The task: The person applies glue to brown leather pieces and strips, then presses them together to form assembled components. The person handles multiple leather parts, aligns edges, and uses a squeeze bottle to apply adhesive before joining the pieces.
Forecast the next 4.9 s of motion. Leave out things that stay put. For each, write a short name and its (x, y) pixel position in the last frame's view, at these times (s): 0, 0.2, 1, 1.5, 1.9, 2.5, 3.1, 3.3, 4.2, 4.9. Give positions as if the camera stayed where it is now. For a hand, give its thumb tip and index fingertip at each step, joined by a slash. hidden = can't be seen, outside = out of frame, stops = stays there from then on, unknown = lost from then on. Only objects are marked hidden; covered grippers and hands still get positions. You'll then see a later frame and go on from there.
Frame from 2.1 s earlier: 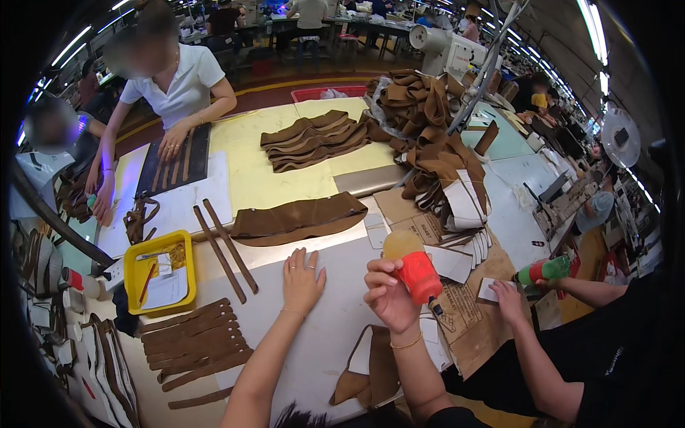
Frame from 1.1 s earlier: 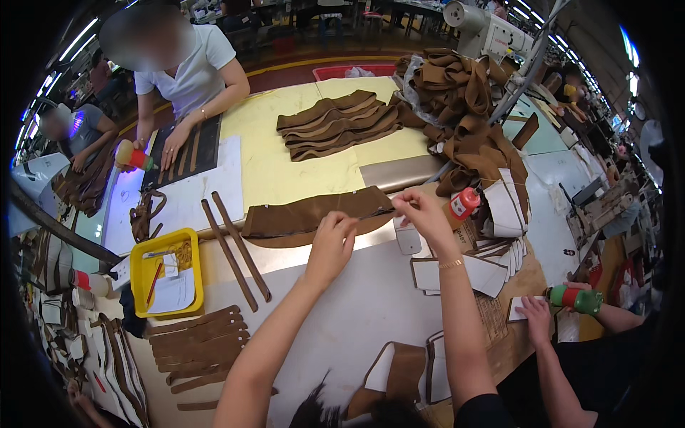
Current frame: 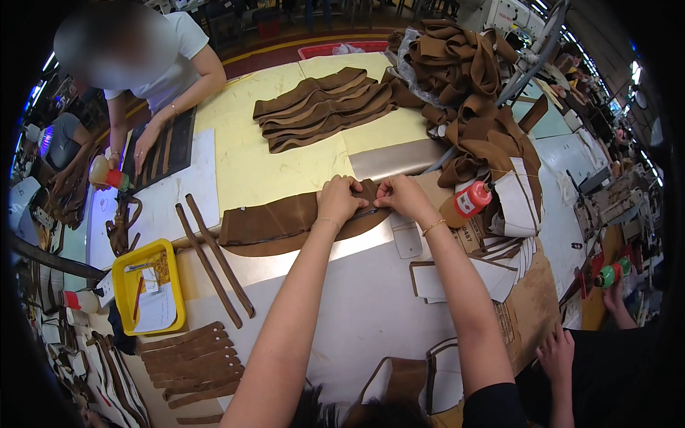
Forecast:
brown leather band with white lining: (400, 382) (400, 382) (400, 382) (400, 382) (400, 382) (391, 384) outside outside (338, 425) (346, 417)
left hand: (365, 206)/(357, 192) (366, 206)/(358, 192) (367, 206)/(358, 193) (368, 205)/(359, 194) (364, 212)/(359, 191) (397, 367)/(399, 367) outside outside outside/(339, 413) outside/(346, 403)
right hand: (378, 204)/(383, 200) (379, 203)/(384, 201) (379, 203)/(384, 200) (392, 193)/(392, 187) (457, 229)/(448, 228) (496, 196)/(451, 186) outside outside outside unknown

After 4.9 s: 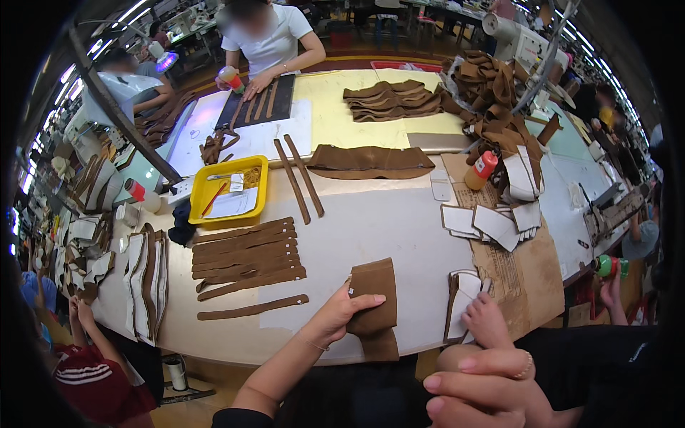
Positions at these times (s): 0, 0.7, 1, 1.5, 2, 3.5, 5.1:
glue squeeze bottle with red top: (481, 171) (481, 171) (475, 170) (487, 185) (441, 263) stops
brown leather band with white lining: (375, 307) (366, 308) (360, 307) (368, 305) (369, 307) (234, 362) (375, 308)
left hand: (383, 298)/(381, 280) (376, 291)/(371, 278) (368, 289)/(361, 274) (364, 279)/(368, 281) (366, 292)/(367, 286) unknown
right hand: outside (489, 182)/(474, 171) (489, 173)/(476, 159) (502, 187)/(478, 178) (461, 256)/(439, 255) (456, 265)/(440, 259) (455, 264)/(430, 256)

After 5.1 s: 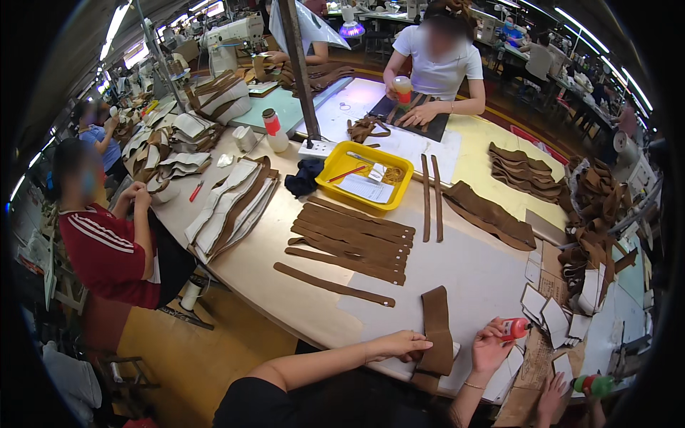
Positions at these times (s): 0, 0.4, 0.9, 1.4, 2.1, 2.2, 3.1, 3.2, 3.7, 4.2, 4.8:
brown leather band with white lining: (436, 337) (437, 329) (438, 318) stops
small white tissue: (225, 160) (225, 160) (225, 160) (225, 160) (225, 160) (225, 160) (225, 160) (225, 160) (226, 151) (218, 132) (346, 264)
left hand: (430, 344)/(430, 349) (414, 343)/(414, 345) (382, 295)/(385, 298) (255, 186)/(261, 185) (215, 138)/(216, 131) (217, 133)/(219, 126) (239, 148)/(229, 146) (237, 152)/(226, 150) (222, 148)/(223, 152) (220, 135)/(224, 137) (344, 260)/(344, 237)
right hand: (517, 334)/(504, 317) (454, 365)/(436, 339) (422, 346)/(420, 327) (369, 340)/(368, 330) (325, 347)/(319, 330) (327, 347)/(321, 331) (347, 337)/(345, 323) (350, 331)/(348, 317) (349, 325)/(348, 311) (334, 336)/(333, 323) (363, 304)/(366, 297)

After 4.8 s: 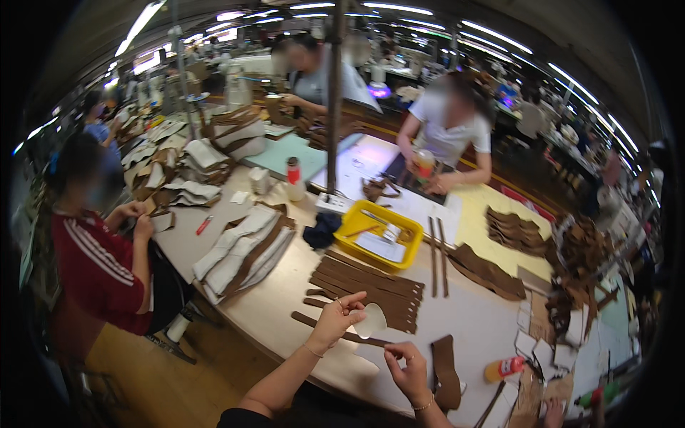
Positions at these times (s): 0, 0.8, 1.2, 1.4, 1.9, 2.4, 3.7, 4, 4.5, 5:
small white tissue: (369, 320) (468, 358) (444, 369) (442, 369) (432, 379) (434, 377) (445, 367) (447, 373) (467, 379) (567, 292)
left hand: (366, 316)/(365, 296) (447, 367)/(463, 357) (431, 370)/(443, 363) (431, 371)/(437, 366) (430, 369)/(430, 368) (428, 378)/(432, 372) (431, 353)/(435, 356) (436, 362)/(438, 357) (450, 376)/(450, 370) (496, 324)/(496, 319)
right hand: (385, 355)/(387, 349) (457, 366)/(458, 363) (441, 370)/(440, 369) (437, 371)/(436, 371) (435, 373)/(433, 374) (434, 378)/(434, 377) (455, 367)/(457, 363) (445, 374)/(443, 372) (469, 380)/(470, 374) (569, 293)/(574, 284)

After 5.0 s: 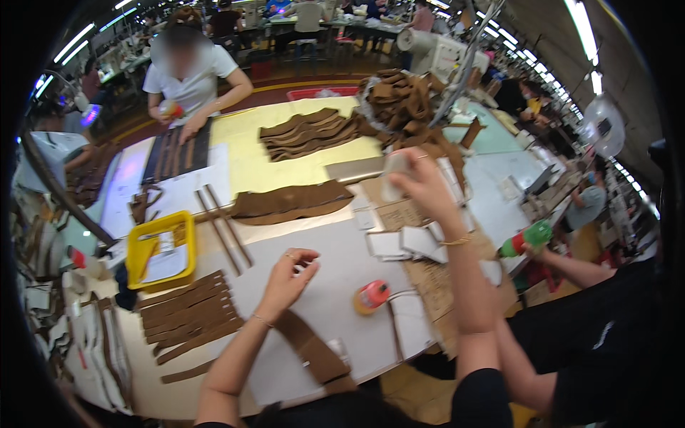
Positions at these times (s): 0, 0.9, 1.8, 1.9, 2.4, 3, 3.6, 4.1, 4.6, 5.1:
small white tissue: (394, 174) (341, 195) (342, 195) (340, 195) (338, 197) (341, 197) (343, 198) (347, 199) (343, 197) (340, 198)
left hand: (318, 266)/(317, 259) (333, 202)/(330, 193) stops
right hand: (393, 178)/(395, 161) (343, 199)/(345, 194) (344, 197)/(347, 193) (343, 197)/(346, 193) (341, 198)/(341, 192) (342, 199)/(344, 194) (344, 200)/(346, 195) (348, 201)/(350, 195) (344, 201)/(345, 195) (345, 201)/(343, 195)

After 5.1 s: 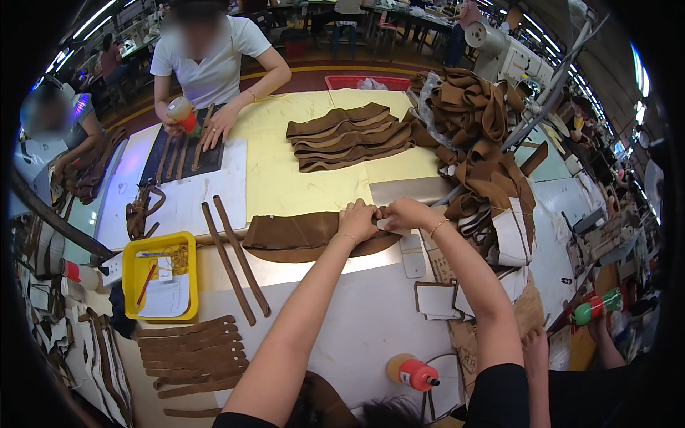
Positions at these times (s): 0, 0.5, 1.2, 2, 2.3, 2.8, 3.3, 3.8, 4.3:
small white tissue: (384, 224) (386, 225) (386, 224) (388, 225) (390, 226) (394, 222) (411, 226) (413, 217) (404, 216)
right hand: (390, 229)/(388, 219) (391, 231)/(390, 220) (388, 230)/(390, 220) (392, 231)/(390, 221) (392, 232)/(392, 221) (392, 225)/(395, 215) (406, 219)/(403, 219) (413, 224)/(404, 213) (400, 217)/(398, 211)

